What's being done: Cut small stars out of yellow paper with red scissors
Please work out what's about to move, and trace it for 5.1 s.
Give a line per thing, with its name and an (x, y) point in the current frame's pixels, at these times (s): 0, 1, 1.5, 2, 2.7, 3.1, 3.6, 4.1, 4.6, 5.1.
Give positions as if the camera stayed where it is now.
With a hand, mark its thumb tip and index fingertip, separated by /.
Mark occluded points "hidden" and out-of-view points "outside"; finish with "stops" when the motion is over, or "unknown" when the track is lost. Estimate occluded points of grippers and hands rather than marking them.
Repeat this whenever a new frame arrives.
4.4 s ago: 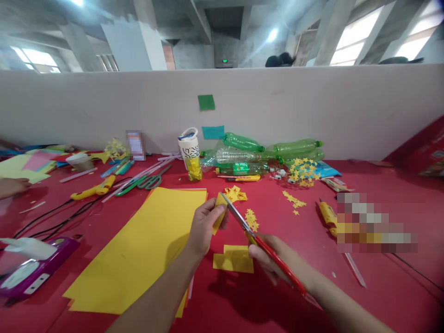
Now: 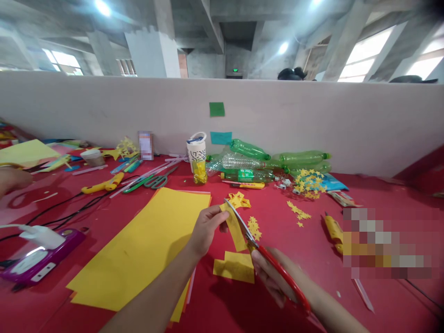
red-handled scissors: (257, 244) (263, 237) (257, 242) (254, 246) (256, 245) (256, 245) (255, 246) (253, 246) stops
yellow paper strip: (234, 228) (232, 214) (211, 210) (209, 207) (208, 205) (209, 205) (208, 205) (207, 214) (210, 219) (210, 219)
left hand: (227, 212)/(230, 223) (252, 241)/(247, 240) (222, 205)/(229, 213) (219, 204)/(225, 218) (220, 204)/(222, 218) (220, 205)/(221, 217) (219, 205)/(221, 217) (222, 205)/(224, 223) (227, 206)/(227, 228) (225, 207)/(227, 229)
right hand: (251, 251)/(261, 274) (260, 241)/(260, 269) (251, 248)/(259, 271) (249, 254)/(259, 273) (248, 253)/(260, 272) (249, 256)/(262, 274) (249, 256)/(263, 274) (249, 254)/(258, 273) (248, 255)/(255, 276) (245, 255)/(255, 279)

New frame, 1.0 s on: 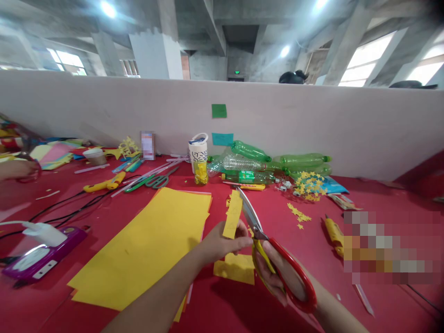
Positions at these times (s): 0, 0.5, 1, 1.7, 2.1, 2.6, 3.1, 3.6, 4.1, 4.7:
red-handled scissors: (264, 238) (257, 243) (255, 247) stops
yellow paper strip: (233, 215) (212, 210) (210, 207) (210, 206) (210, 205) (209, 205) (208, 214) (212, 219) (211, 219) (208, 205)
left hand: (253, 242)/(248, 241) (224, 205)/(230, 213) (220, 205)/(226, 218) (221, 205)/(223, 219) (221, 205)/(222, 218) (221, 206)/(222, 218) (223, 205)/(225, 223) (228, 207)/(228, 228) (227, 207)/(228, 229) (220, 206)/(224, 219)
right hand: (261, 242)/(260, 270) (252, 249)/(260, 272) (250, 255)/(260, 275) (249, 254)/(261, 273) (250, 257)/(263, 275) (250, 257)/(263, 275) (250, 255)/(258, 274) (249, 255)/(255, 277) (246, 256)/(256, 280) (247, 251)/(260, 274)

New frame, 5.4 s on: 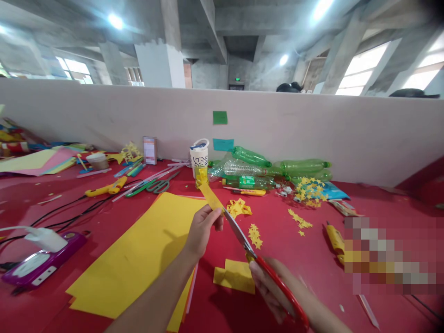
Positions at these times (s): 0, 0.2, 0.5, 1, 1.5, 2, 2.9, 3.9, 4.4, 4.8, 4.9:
yellow paper strip: (212, 197) (213, 195) (218, 195) (219, 194) (221, 195) (220, 195) (212, 200) (209, 202) (217, 195) (222, 194) (224, 194)

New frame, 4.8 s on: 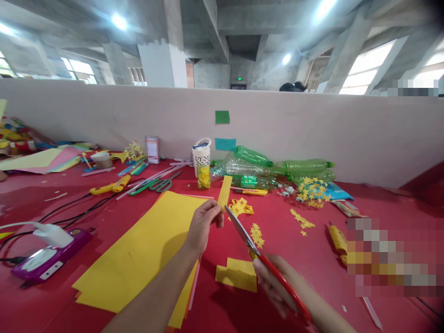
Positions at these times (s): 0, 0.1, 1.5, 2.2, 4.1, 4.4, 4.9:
yellow paper strip: (225, 192) (226, 193) (236, 200) (237, 201) (230, 196) stops
left hand: (220, 207)/(220, 213) (221, 207)/(220, 215) (223, 210)/(221, 220) (222, 209)/(223, 218) (226, 214)/(224, 225) stops

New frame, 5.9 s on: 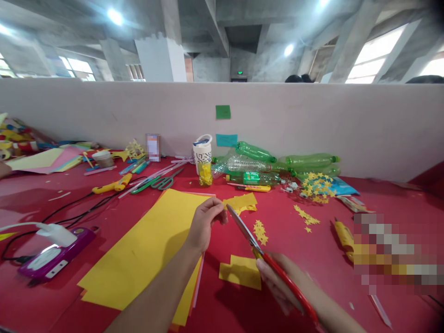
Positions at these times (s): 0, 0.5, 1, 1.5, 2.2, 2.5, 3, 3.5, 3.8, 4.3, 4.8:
yellow paper strip: (241, 202) (246, 211) (248, 219) (245, 224) (241, 228) (242, 227) (242, 226) (247, 216) (248, 211) (249, 211) (245, 209)
left hand: (223, 205)/(223, 211) (226, 209)/(227, 215) (228, 208)/(228, 214) (227, 208)/(226, 213) (226, 208)/(225, 215) (226, 209)/(224, 215) (226, 210)/(224, 215) (226, 207)/(226, 216) stops

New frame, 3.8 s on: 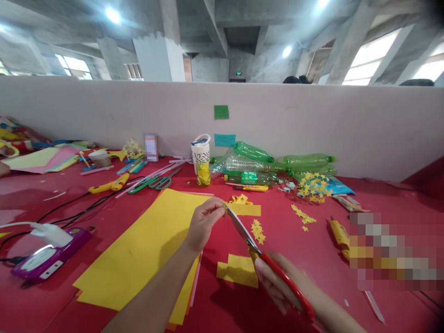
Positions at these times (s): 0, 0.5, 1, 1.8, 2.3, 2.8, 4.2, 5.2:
red-handled scissors: (260, 253) (260, 252) (261, 249) (305, 223) (296, 224) (284, 225) (264, 251) (264, 250)
yellow paper strip: (245, 210) (246, 210) (242, 208) (275, 225) (262, 226) (251, 229) (216, 215) (215, 215)
left hand: (224, 208)/(226, 218) (225, 208)/(227, 218) (223, 207)/(225, 217) (252, 236)/(251, 243) (267, 242)/(265, 234) (258, 238)/(257, 245) (231, 211)/(232, 222) (230, 211)/(233, 221)
right hand: (252, 262)/(263, 280) (251, 259)/(265, 280) (250, 254)/(264, 273) (282, 228)/(290, 232) (278, 232)/(285, 234) (269, 239)/(275, 237) (255, 259)/(266, 274) (252, 257)/(265, 272)

